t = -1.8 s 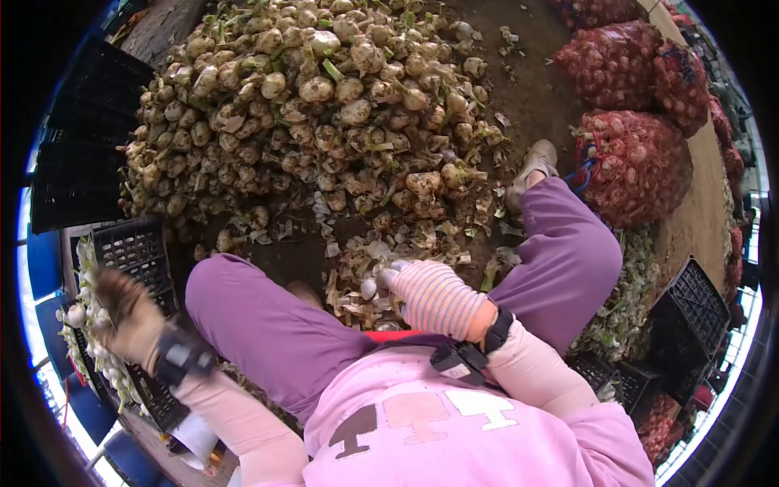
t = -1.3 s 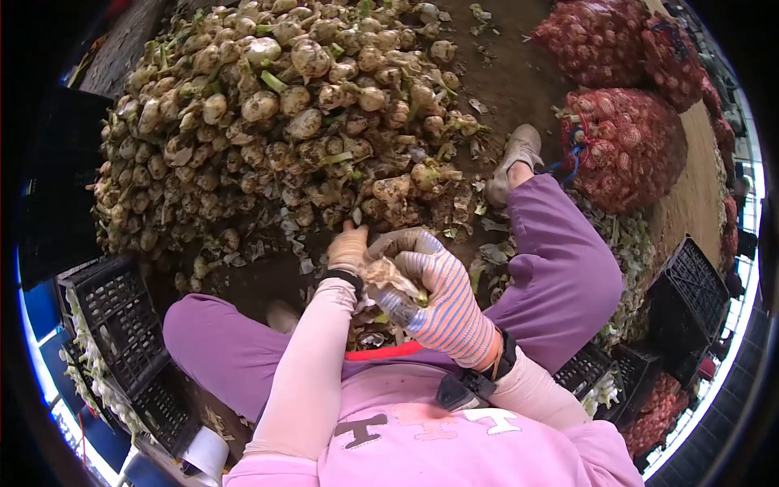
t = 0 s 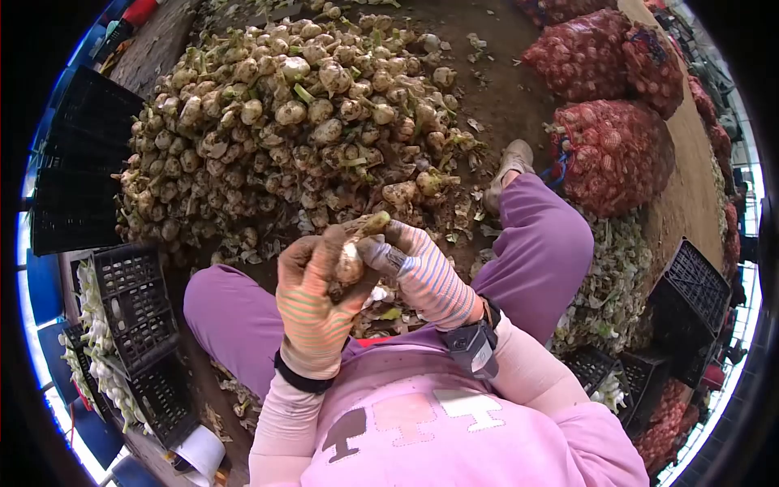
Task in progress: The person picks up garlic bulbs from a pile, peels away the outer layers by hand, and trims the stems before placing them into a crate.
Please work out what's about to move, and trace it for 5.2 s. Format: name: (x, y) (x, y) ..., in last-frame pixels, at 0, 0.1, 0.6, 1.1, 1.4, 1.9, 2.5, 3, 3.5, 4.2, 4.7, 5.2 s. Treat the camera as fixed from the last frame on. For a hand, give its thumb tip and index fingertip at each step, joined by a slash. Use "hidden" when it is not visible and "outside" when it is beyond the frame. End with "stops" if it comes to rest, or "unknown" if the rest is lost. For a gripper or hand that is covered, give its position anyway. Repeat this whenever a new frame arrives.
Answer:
garlic bulb: (348, 262) (352, 262) (330, 274) (344, 291) (359, 268) (327, 283) (278, 279) (338, 288) (278, 285) (317, 255) (287, 283) (312, 264)
left hand: (371, 277)/(339, 233) (370, 278)/(354, 236) (293, 246)/(339, 225) (312, 256)/(324, 228) (366, 277)/(333, 234) (324, 286)/(328, 243) (251, 292)/(276, 245) (340, 295)/(352, 263) (237, 270)/(269, 223) (290, 265)/(300, 235) (264, 290)/(292, 255) (287, 275)/(288, 246)
right hand: (365, 244)/(350, 242) (365, 245)/(351, 242) (367, 260)/(347, 248) (371, 263)/(350, 259) (383, 247)/(364, 238) (372, 285)/(358, 285) (364, 307)/(340, 273) (347, 328)/(367, 293) (358, 296)/(358, 306) (368, 249)/(355, 235) (337, 284)/(322, 240) (349, 249)/(347, 247)

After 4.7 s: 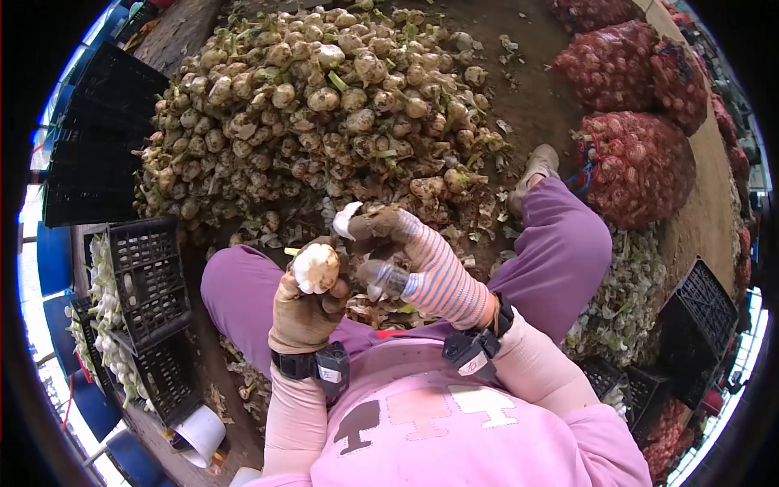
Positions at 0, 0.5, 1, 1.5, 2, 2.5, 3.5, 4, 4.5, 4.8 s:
garlic bulb: (315, 268) (345, 251) (359, 262) (100, 280) hidden hidden hidden hidden hidden hidden
garlic bulb: hidden hidden hidden hidden hidden hidden (406, 267) (387, 259) (359, 244) (351, 296)
left hand: (292, 273)/(322, 240) (319, 260)/(321, 231) (355, 291)/(357, 264) (108, 295)/(105, 266) (433, 208)/(426, 176) (425, 204)/(418, 192) (399, 282)/(422, 255) (412, 295)/(384, 232) (368, 248)/(354, 209) (332, 272)/(357, 220)
right hand: (370, 272)/(358, 227) (386, 238)/(382, 236) (370, 288)/(371, 277) (451, 209)/(434, 216) (516, 182)/(511, 162) (466, 200)/(457, 190) (437, 248)/(416, 266) (425, 243)/(402, 239) (396, 278)/(368, 266) (460, 192)/(437, 181)

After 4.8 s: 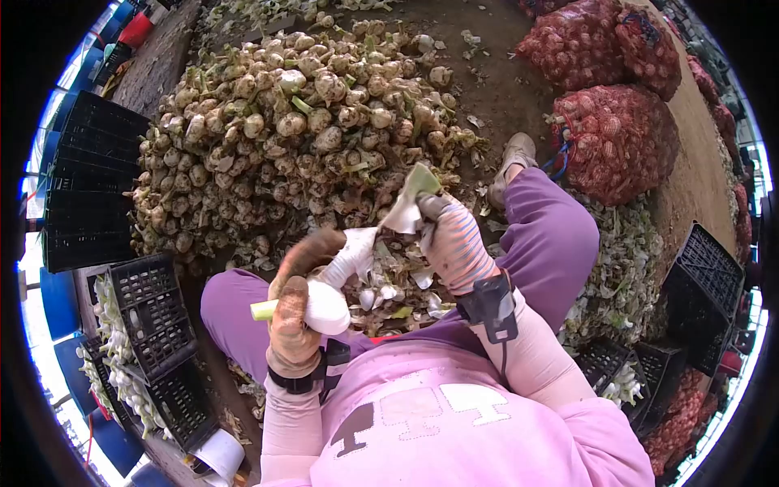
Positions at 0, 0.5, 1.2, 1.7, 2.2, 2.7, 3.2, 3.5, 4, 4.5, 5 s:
garlic bulb: (324, 307) (321, 281) (293, 270) (311, 272) (149, 355) hidden hidden hidden hidden hidden hidden
garlic bulb: hidden hidden hidden hidden hidden hidden hidden (367, 178) (369, 244) (349, 261) (365, 229)
left hand: (297, 287)/(321, 236) (295, 273)/(283, 229) (263, 303)/(261, 251) (275, 282)/(314, 257) (149, 364)/(147, 352) (205, 226)/(221, 207) (410, 224)/(414, 215) (355, 182)/(364, 163) (400, 271)/(353, 217) (327, 259)/(352, 242) (321, 219)/(337, 208)
right hand: (418, 196)/(397, 188) (360, 264)/(352, 235) (360, 273)/(349, 225) (337, 306)/(347, 275) (354, 300)/(367, 286) (421, 193)/(411, 199) (530, 161)/(485, 186) (416, 218)/(395, 241) (408, 218)/(375, 245) (375, 276)/(356, 260) (407, 222)/(393, 205)

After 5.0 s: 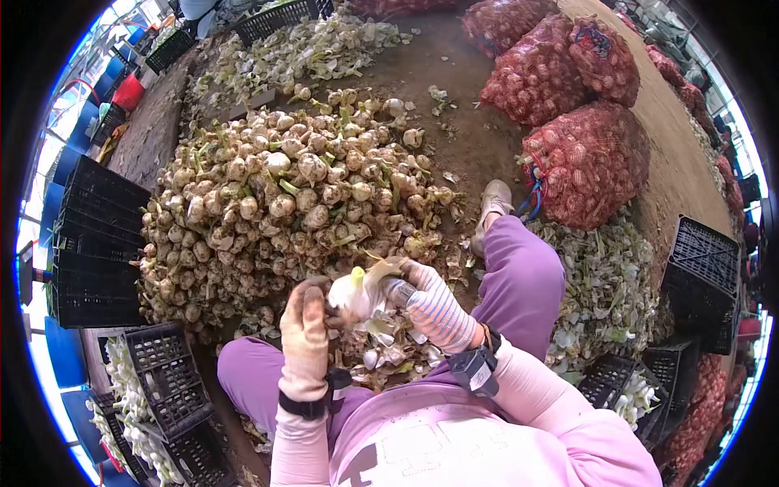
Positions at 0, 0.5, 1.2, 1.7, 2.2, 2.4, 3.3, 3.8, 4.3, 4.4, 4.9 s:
garlic bulb: (352, 297) (344, 317) (348, 341) (299, 350) (309, 337) (291, 325) (286, 339) (279, 361) hidden hidden hidden
left hand: (315, 292)/(328, 281) (302, 301)/(334, 282) (351, 341)/(355, 314) (263, 323)/(293, 295) (276, 321)/(299, 300) (263, 321)/(280, 303) (255, 340)/(271, 319) (243, 365)/(259, 349) (127, 417)/(127, 397) (236, 309)/(240, 291) (414, 286)/(413, 278)
right hand: (385, 288)/(373, 275) (418, 252)/(399, 243) (373, 369)/(372, 342) (368, 383)/(369, 389) (337, 330)/(329, 314) (341, 332)/(331, 326) (324, 314)/(316, 292) (338, 307)/(329, 294) (401, 257)/(403, 260) (450, 235)/(442, 236) (450, 242)/(425, 246)

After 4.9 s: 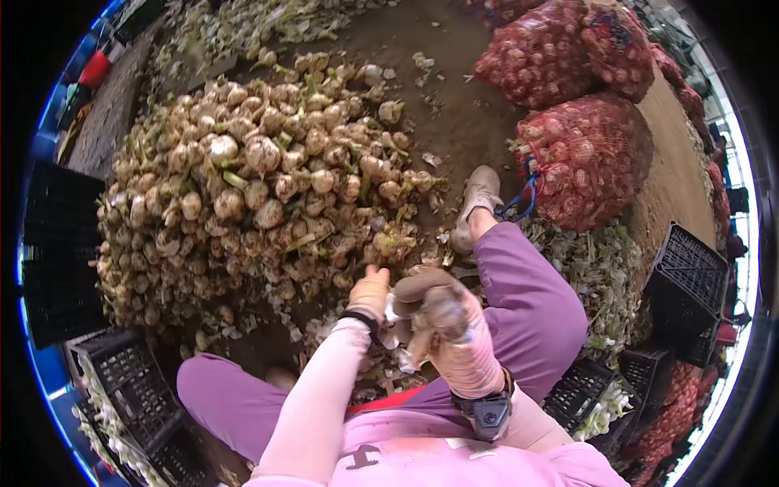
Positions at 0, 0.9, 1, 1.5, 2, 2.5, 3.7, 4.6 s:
garlic bulb: hidden (345, 398) (336, 400) (317, 397) (299, 372) (252, 392) (233, 440) hidden
left hand: (385, 285)/(384, 275) (354, 404)/(359, 414) (349, 405)/(353, 416) (344, 415)/(280, 373) (304, 375)/(277, 338) (202, 425)/(217, 380) (185, 416)/(201, 390) (174, 294)/(182, 279)
right hand: (436, 298)/(400, 291) (364, 371)/(352, 395) (364, 378)/(346, 401) (339, 371)/(326, 356) (324, 381)/(309, 372) (339, 395)/(307, 383) outside/(322, 468) (325, 384)/(316, 363)

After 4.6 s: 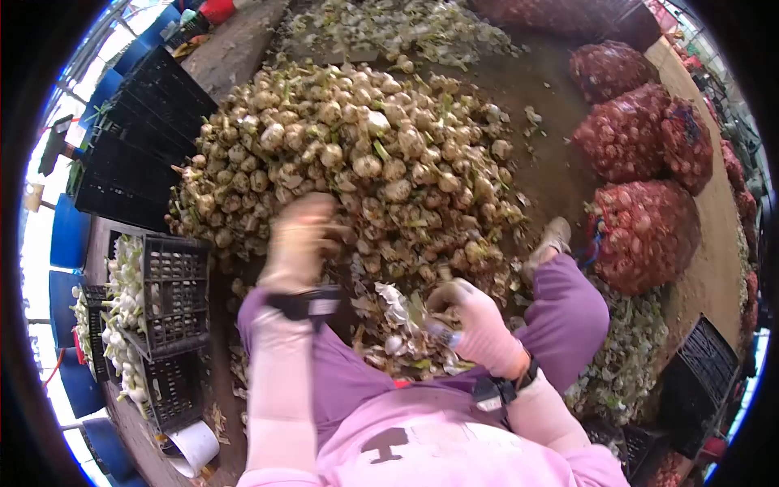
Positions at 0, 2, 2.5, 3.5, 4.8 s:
garlic bulb: hidden (380, 352) (373, 341) (374, 330) (302, 321)
left hand: (322, 205)/(327, 200) (389, 382)/(377, 373) (357, 346)/(362, 314) (358, 314)/(373, 292) (271, 332)/(270, 320)
right hand: (434, 323)/(434, 303) (404, 350)/(391, 334) (409, 342)/(396, 327) (442, 311)/(421, 287) (420, 349)/(403, 340)

